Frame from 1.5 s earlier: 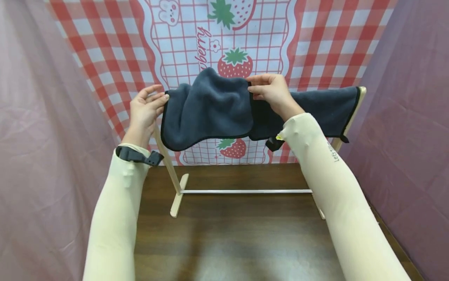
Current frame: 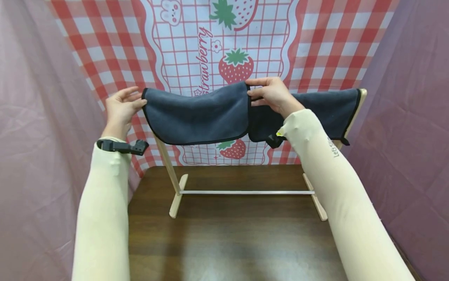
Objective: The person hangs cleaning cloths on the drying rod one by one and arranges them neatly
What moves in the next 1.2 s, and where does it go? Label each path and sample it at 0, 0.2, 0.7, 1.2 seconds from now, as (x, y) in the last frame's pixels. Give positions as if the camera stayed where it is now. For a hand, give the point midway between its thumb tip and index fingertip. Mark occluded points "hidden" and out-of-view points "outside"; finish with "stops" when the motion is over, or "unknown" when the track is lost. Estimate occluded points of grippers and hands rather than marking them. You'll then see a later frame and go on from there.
left hand: (148, 93) (145, 96) (145, 100) (144, 103)
right hand: (251, 87) (249, 90) (250, 94) (251, 98)

